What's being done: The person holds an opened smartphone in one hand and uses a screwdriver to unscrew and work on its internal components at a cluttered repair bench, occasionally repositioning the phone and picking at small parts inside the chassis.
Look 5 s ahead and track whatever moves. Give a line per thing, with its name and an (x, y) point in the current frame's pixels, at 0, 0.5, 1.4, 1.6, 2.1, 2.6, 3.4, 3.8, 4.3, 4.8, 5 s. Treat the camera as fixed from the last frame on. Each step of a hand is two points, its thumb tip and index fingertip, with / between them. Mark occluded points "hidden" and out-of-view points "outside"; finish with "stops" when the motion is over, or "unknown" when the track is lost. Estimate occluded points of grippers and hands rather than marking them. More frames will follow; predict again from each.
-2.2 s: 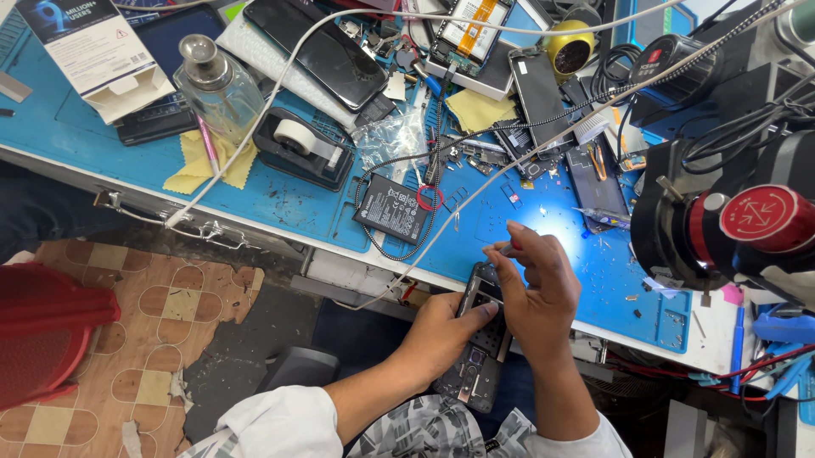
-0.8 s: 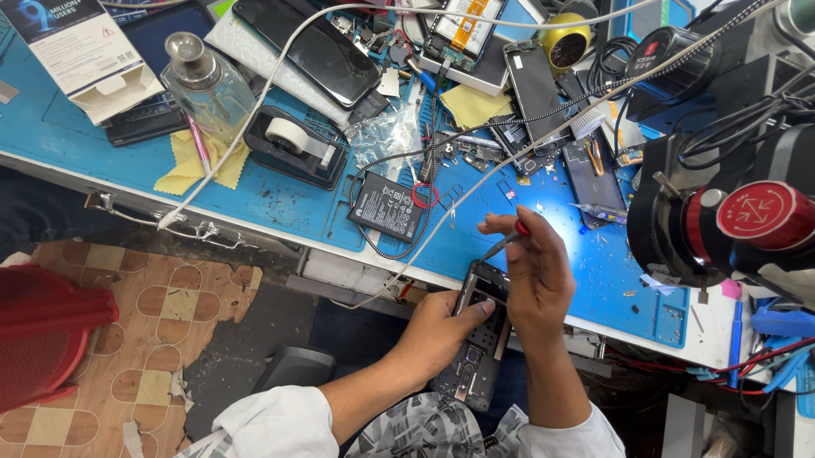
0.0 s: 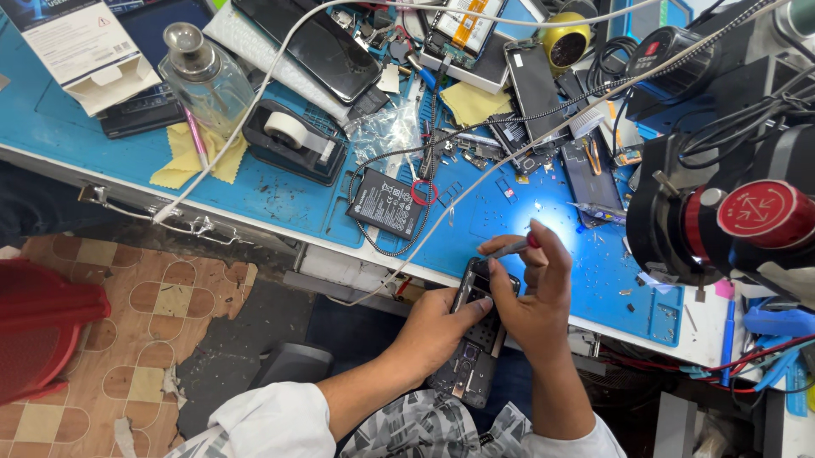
red-capped precision screwdriver: (512, 248) (518, 245) (523, 256) (522, 254) (523, 254) (499, 260) (517, 213) (524, 214) (559, 262) (538, 256) (534, 254)
right hand: (486, 265)/(537, 219) (490, 261)/(545, 216) (499, 269)/(560, 233) (499, 268)/(560, 232) (498, 268)/(562, 232) (498, 265)/(498, 251) (508, 217)/(516, 210) (521, 223)/(527, 208) (538, 268)/(592, 233) (520, 267)/(567, 232) (516, 266)/(562, 229)

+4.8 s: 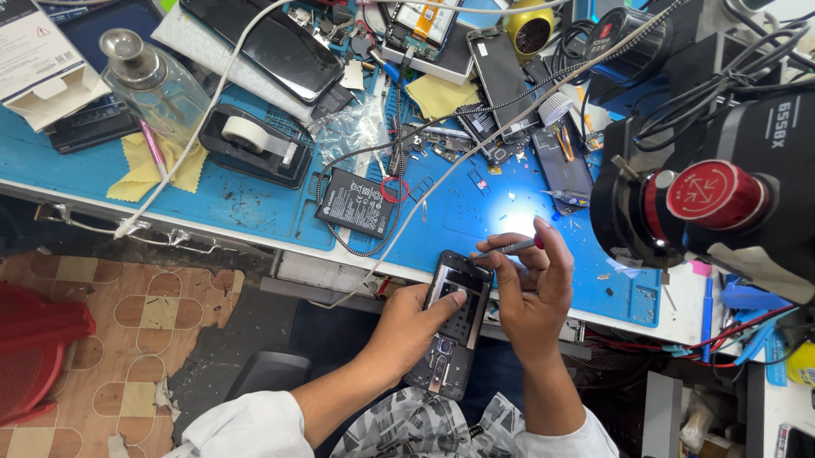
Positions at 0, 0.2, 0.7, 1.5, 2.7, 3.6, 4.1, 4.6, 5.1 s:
red-capped precision screwdriver: (512, 247) (508, 245) (498, 244) (496, 243) (496, 239) (510, 247) stops
right hand: (495, 258)/(538, 220) (491, 257)/(533, 218) (482, 249)/(511, 212) (480, 255)/(509, 218) (491, 240)/(511, 205) (480, 259)/(536, 217) (479, 263)/(537, 216) (488, 261)/(537, 213) (492, 258)/(548, 214)

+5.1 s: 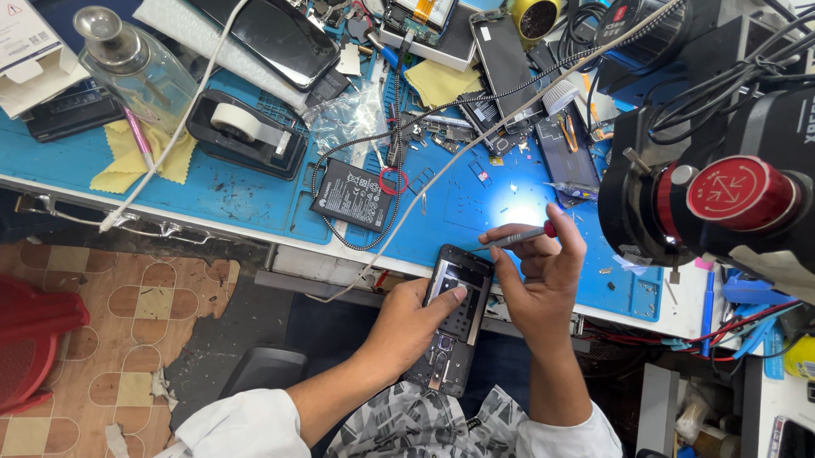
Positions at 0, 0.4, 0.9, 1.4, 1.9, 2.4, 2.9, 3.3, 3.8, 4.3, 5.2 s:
red-capped precision screwdriver: (516, 238) (522, 238) (490, 254) (475, 253) (473, 252) (488, 232) (496, 220) (493, 215) (512, 249) (514, 250) (508, 251)
right hand: (492, 253)/(552, 208) (497, 250)/(560, 207) (489, 260)/(485, 248) (471, 258)/(478, 247) (472, 255)/(478, 247) (480, 235)/(486, 229) (485, 216)/(490, 207) (479, 213)/(486, 208) (485, 251)/(486, 238) (482, 246)/(484, 245) (483, 247)/(484, 247)

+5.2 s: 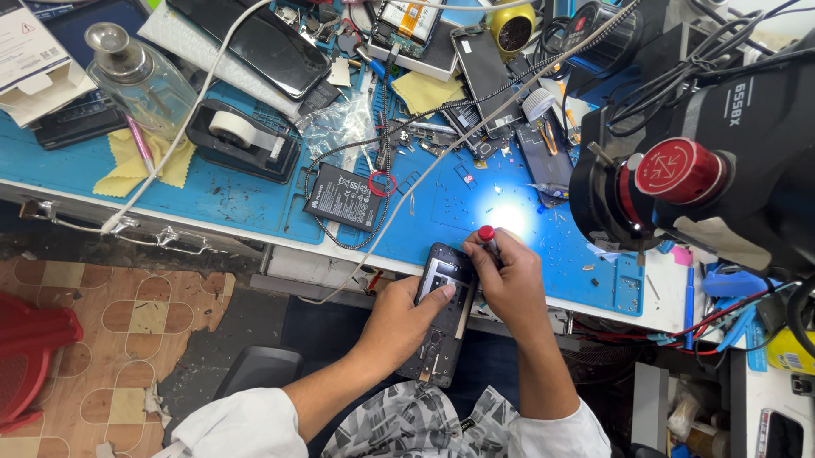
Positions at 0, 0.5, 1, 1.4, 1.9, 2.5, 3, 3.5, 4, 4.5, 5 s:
red-capped precision screwdriver: (493, 248) (535, 268) (554, 297) (549, 261) (535, 257) (518, 253) (514, 249) (512, 249) (518, 258) (519, 259) (515, 240)
right hand: (469, 245)/(471, 245) (511, 265)/(516, 283) (538, 306)/(543, 292) (532, 268)/(577, 246) (519, 263)/(571, 234) (506, 263)/(541, 229) (517, 259)/(533, 226) (507, 254)/(533, 223) (491, 276)/(544, 239) (491, 268)/(551, 233) (485, 253)/(541, 211)

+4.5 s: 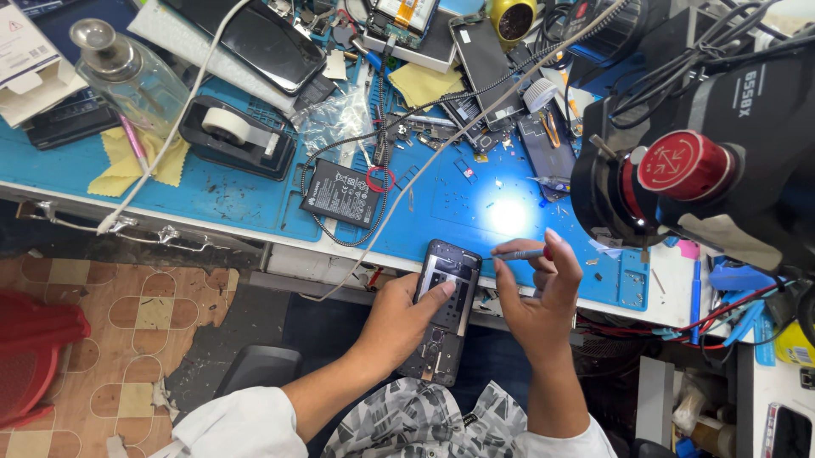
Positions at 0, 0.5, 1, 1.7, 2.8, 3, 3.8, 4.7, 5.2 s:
red-capped precision screwdriver: (520, 254) (515, 235) (516, 234) (525, 217) (530, 264) (528, 262) (512, 263) (511, 245) (509, 248)
right hand: (492, 263)/(552, 227) (486, 248)/(541, 205) (485, 252)/(548, 205) (502, 227)/(560, 195) (502, 266)/(568, 242) (498, 266)/(565, 242) (483, 262)/(536, 244) (530, 252)/(536, 217) (528, 255)/(535, 224)

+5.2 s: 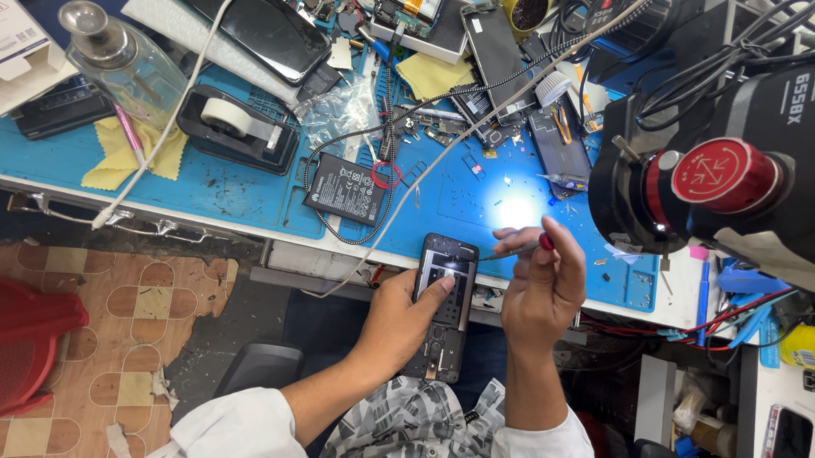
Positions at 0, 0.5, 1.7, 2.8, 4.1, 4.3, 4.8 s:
red-capped precision screwdriver: (518, 248) (516, 253) (531, 254) (527, 252) (532, 255) (546, 252) (513, 219)
right hand: (538, 256)/(546, 224) (524, 255)/(549, 226) (499, 265)/(577, 232) (496, 263)/(565, 227) (504, 262)/(573, 232) (516, 256)/(584, 234) (501, 224)/(535, 205)

